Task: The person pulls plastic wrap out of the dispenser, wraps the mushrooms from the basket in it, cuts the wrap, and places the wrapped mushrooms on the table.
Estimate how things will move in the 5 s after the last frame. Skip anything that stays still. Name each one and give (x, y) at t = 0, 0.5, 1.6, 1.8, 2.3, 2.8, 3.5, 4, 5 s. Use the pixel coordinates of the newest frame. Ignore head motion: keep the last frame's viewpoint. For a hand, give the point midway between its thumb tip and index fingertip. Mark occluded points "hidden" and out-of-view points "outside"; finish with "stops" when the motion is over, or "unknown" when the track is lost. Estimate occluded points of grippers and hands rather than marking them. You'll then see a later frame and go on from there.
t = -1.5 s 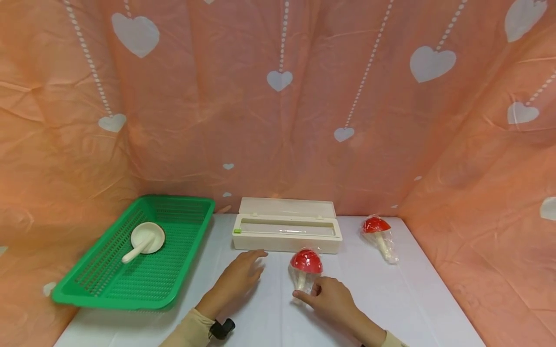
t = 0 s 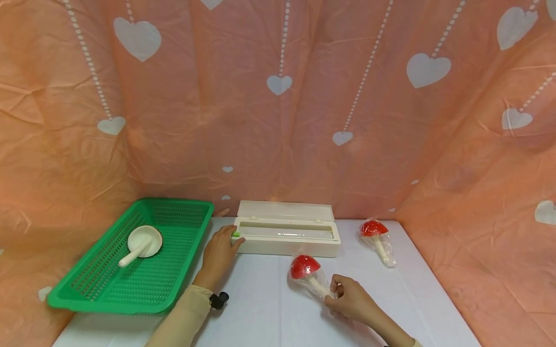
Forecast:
red-capped toy mushroom: (309, 274) (341, 267) (362, 251) (361, 252) (361, 253) (357, 248) (367, 251) stops
right hand: (327, 300) (360, 296) (372, 279) (371, 280) (369, 267) (349, 249) (327, 234) stops

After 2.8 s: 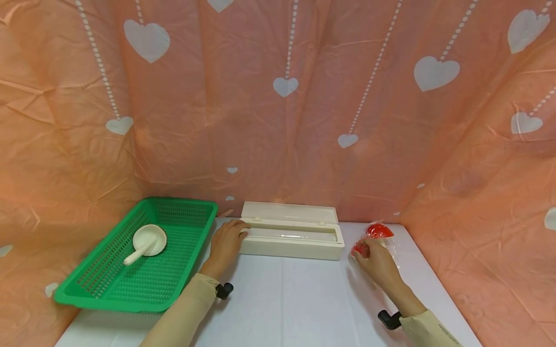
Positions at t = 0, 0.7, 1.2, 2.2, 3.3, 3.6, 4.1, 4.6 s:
red-capped toy mushroom: (362, 252) (375, 258) stops
clear plastic wrap sheet: (290, 236) (290, 236) (290, 236) (291, 234) (294, 227) (294, 225) (293, 219) (295, 211)
left hand: (245, 232) (247, 233) (248, 233) (249, 231) (250, 215) (250, 210) (249, 198) (249, 187)
right hand: (353, 252) (331, 237) (326, 239) (328, 236) (334, 222) (336, 218) (339, 208) (342, 197)

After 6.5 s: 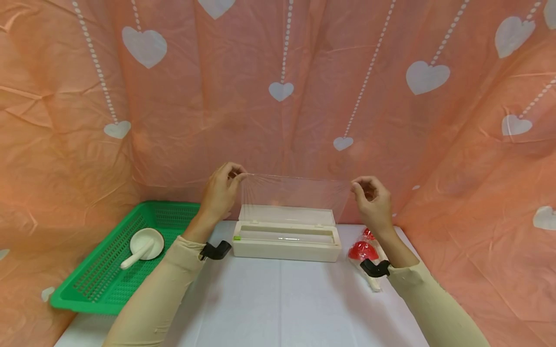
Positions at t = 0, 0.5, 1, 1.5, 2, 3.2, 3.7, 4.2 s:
clear plastic wrap sheet: (293, 202) (293, 205) (294, 222) (292, 245) (289, 273) (289, 285) stops
left hand: (242, 173) (241, 178) (236, 210) (241, 250) (242, 290) (246, 327) (237, 332) (234, 330)
right hand: (350, 184) (352, 189) (353, 217) (345, 255) (341, 299) (339, 330) (334, 331) (333, 332)

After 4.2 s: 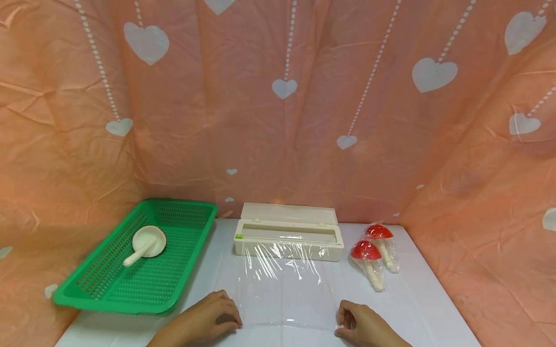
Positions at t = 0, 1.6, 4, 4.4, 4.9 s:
red-capped toy mushroom: (146, 245) (146, 245) (161, 224) (194, 218) (243, 238)
left hand: (235, 328) (222, 322) (142, 239) (174, 235) (221, 253)

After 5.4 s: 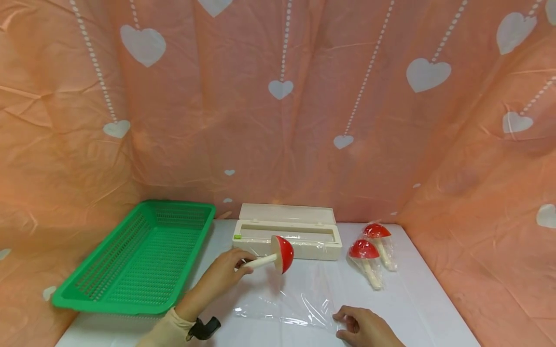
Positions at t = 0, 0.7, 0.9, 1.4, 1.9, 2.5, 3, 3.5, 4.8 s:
red-capped toy mushroom: (275, 256) (298, 275) (298, 280) (298, 283) (297, 281) (296, 277) (295, 276) (294, 276) (296, 269)
clear plastic wrap sheet: (286, 286) (286, 286) (286, 286) (288, 287) (286, 276) (285, 271) (282, 271) (280, 272) (284, 262)
left hand: (252, 267) (274, 280) (274, 284) (274, 289) (273, 288) (274, 285) (249, 310) (247, 294) (271, 277)
right hand: (330, 330) (329, 331) (329, 330) (331, 330) (316, 299) (304, 271) (305, 274) (304, 274) (304, 265)

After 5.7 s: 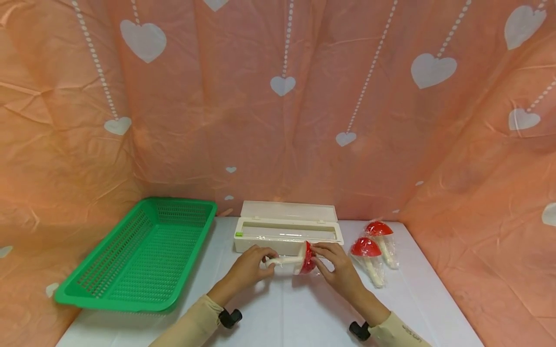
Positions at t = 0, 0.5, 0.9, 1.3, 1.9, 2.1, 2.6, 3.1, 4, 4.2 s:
red-capped toy mushroom: (298, 259) (299, 252) (301, 245) (301, 238) (304, 226) (303, 221) (305, 214) (307, 208) (309, 200) (309, 199)
clear plastic wrap sheet: (286, 253) (285, 247) (288, 241) (288, 236) (290, 229) (291, 225) (292, 222) (292, 218) (294, 214) (294, 213)
left hand: (271, 263) (272, 255) (274, 246) (273, 243) (274, 231) (274, 226) (274, 219) (274, 212) (276, 204) (276, 203)
right hand: (307, 257) (302, 254) (306, 246) (306, 240) (307, 226) (308, 223) (310, 217) (312, 210) (315, 203) (316, 202)

